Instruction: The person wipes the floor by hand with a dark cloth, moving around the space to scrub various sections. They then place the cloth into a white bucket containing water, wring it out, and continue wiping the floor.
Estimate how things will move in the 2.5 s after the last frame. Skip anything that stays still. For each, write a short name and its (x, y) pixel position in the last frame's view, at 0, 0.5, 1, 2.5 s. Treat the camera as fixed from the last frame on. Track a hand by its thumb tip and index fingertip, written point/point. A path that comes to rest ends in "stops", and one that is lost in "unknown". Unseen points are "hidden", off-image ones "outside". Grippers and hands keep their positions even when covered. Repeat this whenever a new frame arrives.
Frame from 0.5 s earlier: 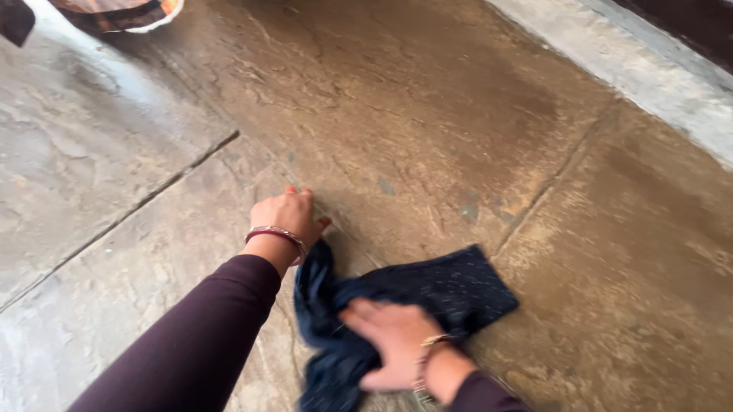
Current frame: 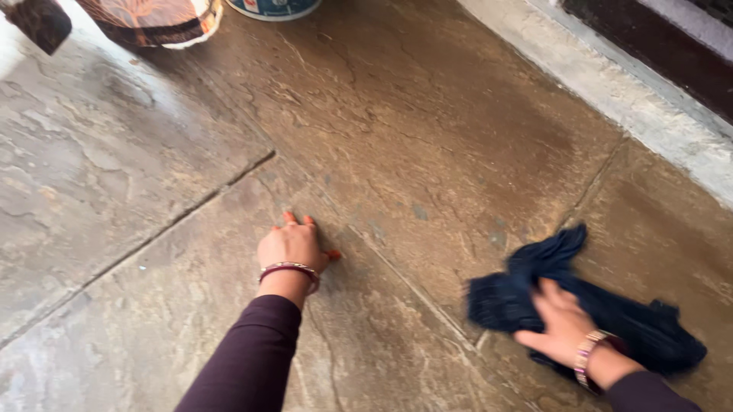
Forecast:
dark navy cloth: (578, 311) (316, 299) (435, 143) (395, 115)
left hand: (336, 254)/(306, 219) (308, 234)/(284, 198) (346, 217)/(310, 179) (397, 194)/(379, 182)
right hand: (518, 338)/(528, 285) (340, 352)/(317, 307) (420, 207)/(426, 165) (410, 170)/(393, 140)

